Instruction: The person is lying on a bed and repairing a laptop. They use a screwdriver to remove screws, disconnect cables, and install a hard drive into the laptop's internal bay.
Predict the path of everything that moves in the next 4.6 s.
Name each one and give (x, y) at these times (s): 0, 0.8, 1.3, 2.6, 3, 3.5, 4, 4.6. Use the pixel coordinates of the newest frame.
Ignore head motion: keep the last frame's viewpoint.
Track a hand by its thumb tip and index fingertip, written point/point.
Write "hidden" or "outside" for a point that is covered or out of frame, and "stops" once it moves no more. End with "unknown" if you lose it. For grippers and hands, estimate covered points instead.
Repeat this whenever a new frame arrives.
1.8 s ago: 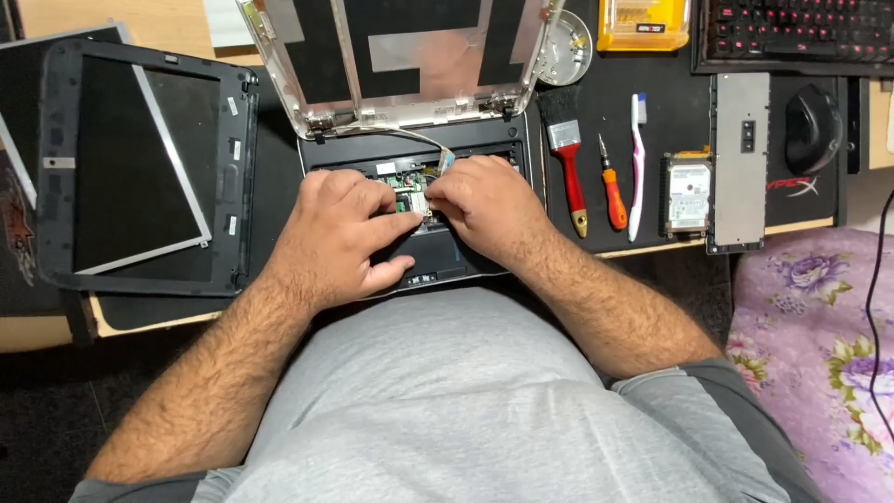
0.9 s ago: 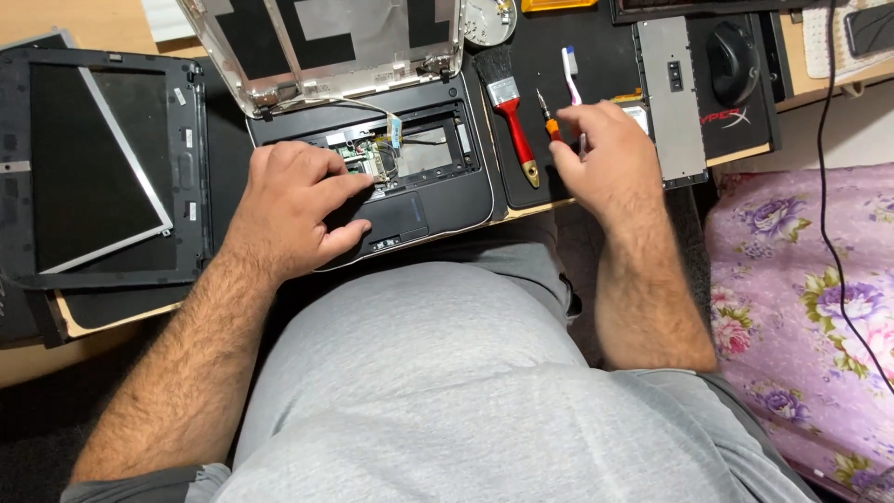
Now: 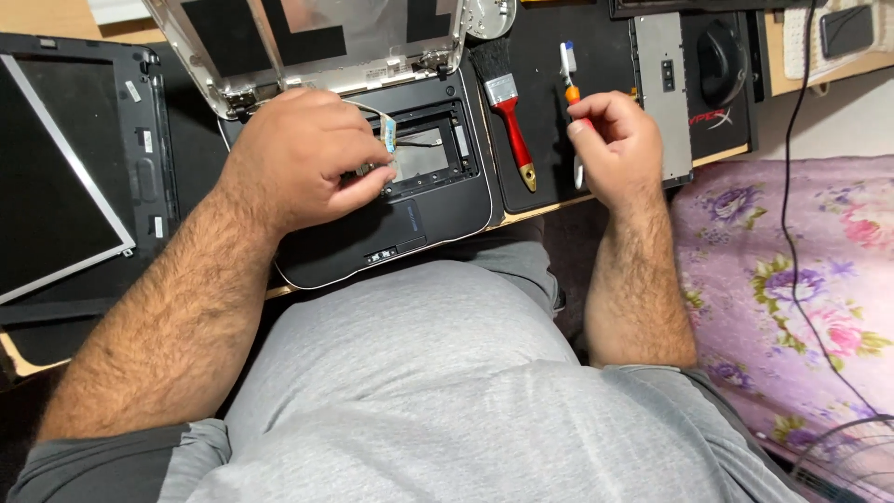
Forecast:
orange-handled screwdriver: (576, 103) (570, 98) (556, 122) (460, 194) (458, 195) (428, 194) (394, 173) (389, 173)
left hand: (390, 167)/(378, 166) (383, 167)/(372, 168) (387, 174)/(387, 159) (398, 175)/(391, 178) (398, 178)/(396, 181) (396, 184)/(393, 187) (353, 181)/(358, 171) (355, 169)/(358, 179)
right hand: (578, 124)/(572, 113) (574, 102)/(568, 93) (563, 129)/(564, 118) (473, 203)/(474, 196) (471, 205)/(473, 198) (458, 207)/(461, 167) (413, 179)/(424, 144) (405, 179)/(405, 154)

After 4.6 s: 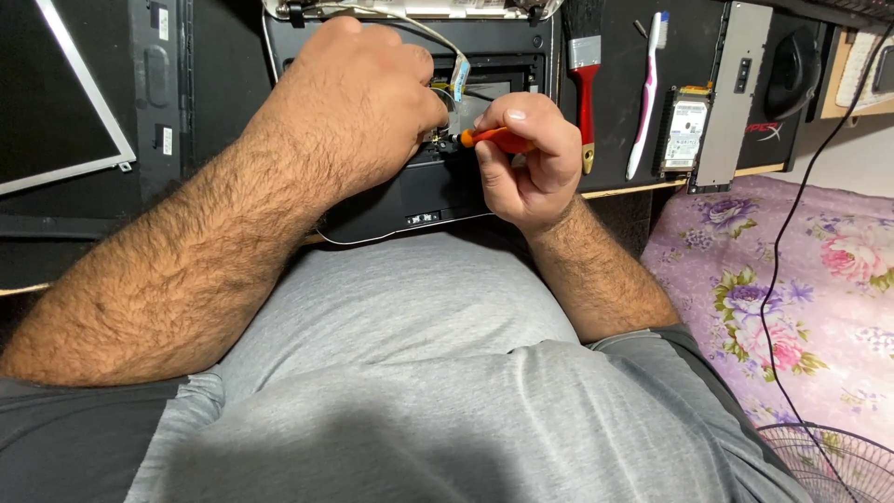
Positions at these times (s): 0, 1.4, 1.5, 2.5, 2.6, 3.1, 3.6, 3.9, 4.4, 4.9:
orange-handled screwdriver: (489, 138) (471, 135) (472, 128) (456, 138) (458, 139) (455, 141) (463, 133) stops
left hand: (415, 115)/(415, 127) (444, 155)/(434, 127) (461, 193)/(448, 125) (451, 146)/(438, 142) (455, 147)/(444, 144) (418, 120)/(472, 86) (413, 79)/(439, 73) (416, 84)/(438, 78) (413, 116)/(422, 111) (414, 127)/(415, 120)
right hand: (485, 143)/(507, 118) (456, 151)/(495, 117) (445, 150)/(483, 112) (446, 158)/(457, 142) (443, 159)/(450, 150) (456, 147)/(453, 141) (447, 137)/(465, 135) (435, 136)/(472, 122) (446, 141)/(472, 137) (452, 140)/(484, 134)

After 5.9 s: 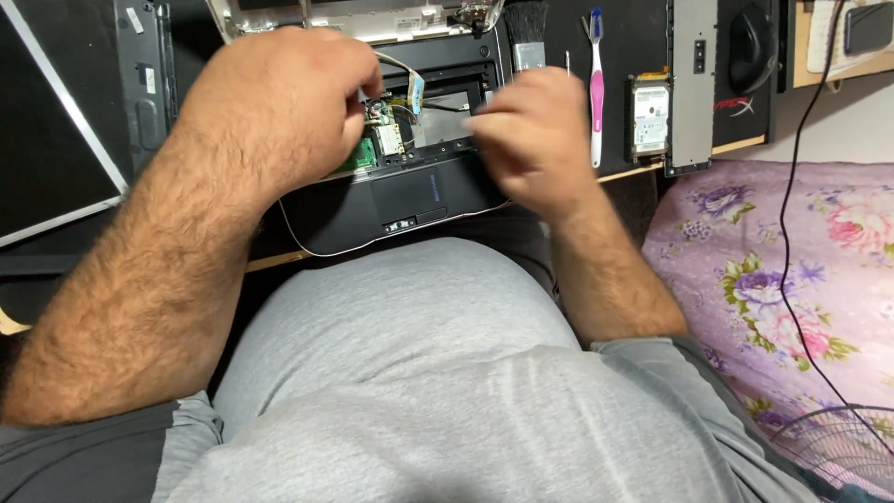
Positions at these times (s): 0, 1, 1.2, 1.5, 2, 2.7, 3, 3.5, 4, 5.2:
orange-handled screwdriver: (568, 67) (567, 99) stops
thin antenna wire: (440, 108) (403, 95) (402, 89) (400, 88) (402, 87) (405, 88) (406, 90) (410, 93) hidden hidden
left hand: (350, 106)/(360, 100) (367, 143)/(353, 144) (367, 146)/(353, 147) (363, 130)/(360, 145) (368, 131)/(367, 148) (392, 128)/(373, 132) (396, 122)/(374, 133) (396, 117)/(378, 129) (387, 121)/(374, 127) (392, 130)/(369, 131)
right hand: (472, 120)/(460, 127) (411, 106)/(410, 121) (410, 99)/(408, 114) (410, 98)/(407, 111) (414, 101)/(410, 112) (410, 104)/(410, 111) (415, 105)/(412, 111) (415, 107)/(412, 113) (409, 112)/(424, 114) (405, 123)/(420, 119)

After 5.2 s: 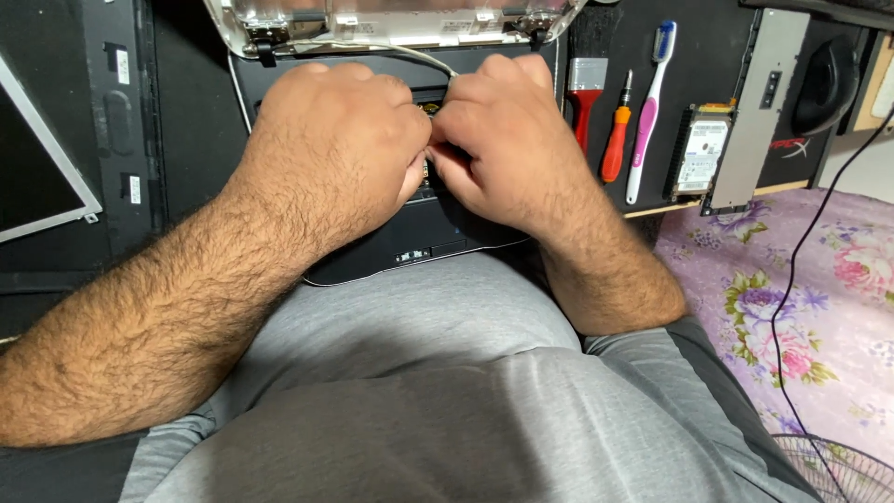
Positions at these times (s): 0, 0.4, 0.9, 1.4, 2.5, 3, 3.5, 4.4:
left hand: (415, 153)/(389, 152) (404, 144)/(387, 139) (399, 138)/(380, 139) (440, 175)/(403, 141) (424, 150)/(399, 154) (424, 153)/(403, 147) (426, 162)/(400, 148) (422, 169)/(390, 160)
right hand: (431, 149)/(449, 146) (451, 166)/(452, 162) (450, 157)/(428, 143) (447, 149)/(429, 147) (432, 146)/(437, 120) (438, 151)/(434, 143) (436, 154)/(437, 154) (430, 164)/(435, 158)

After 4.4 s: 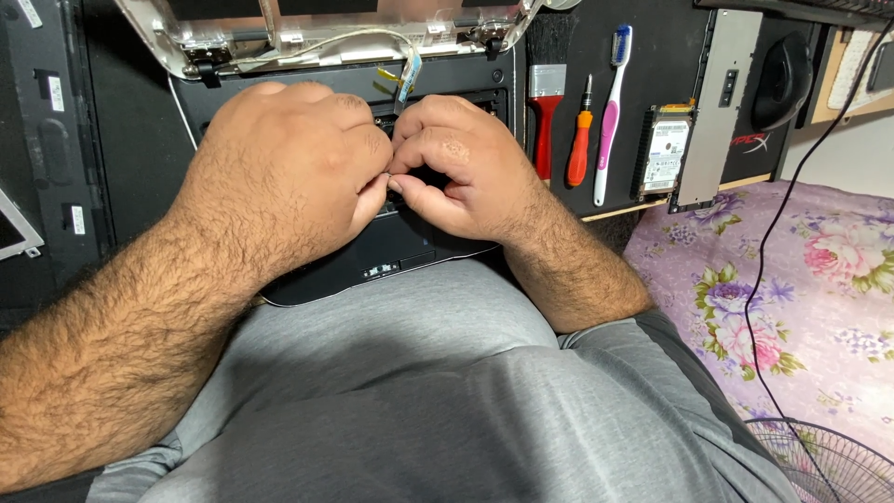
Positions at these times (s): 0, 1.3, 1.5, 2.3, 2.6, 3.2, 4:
left hand: (384, 178)/(351, 171) (380, 174)/(352, 171) (380, 174)/(352, 171) (343, 154)/(324, 153) (354, 181)/(340, 170) (350, 183)/(344, 168) (358, 190)/(361, 196)
right hand: (391, 174)/(395, 168) (395, 176)/(400, 173) (395, 175)/(400, 173) (407, 156)/(405, 151) (405, 160)/(403, 157) (408, 160)/(404, 158) (401, 162)/(408, 161)

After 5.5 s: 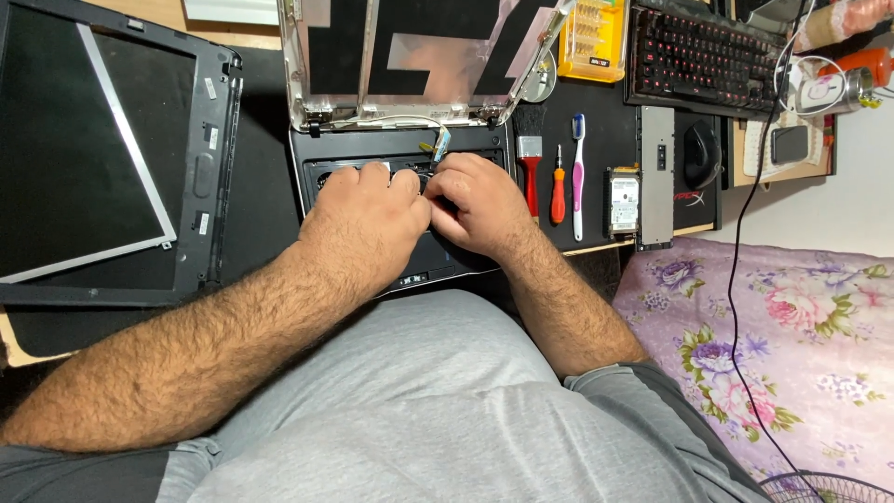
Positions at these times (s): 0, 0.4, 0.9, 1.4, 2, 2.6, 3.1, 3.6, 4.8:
left hand: (413, 210)/(401, 214) (412, 202)/(399, 213) (408, 203)/(391, 208) (401, 215)/(394, 210) (398, 210)/(398, 218) (398, 209)/(399, 213) (397, 211)/(401, 212) (401, 216)/(403, 222) (392, 206)/(400, 212)

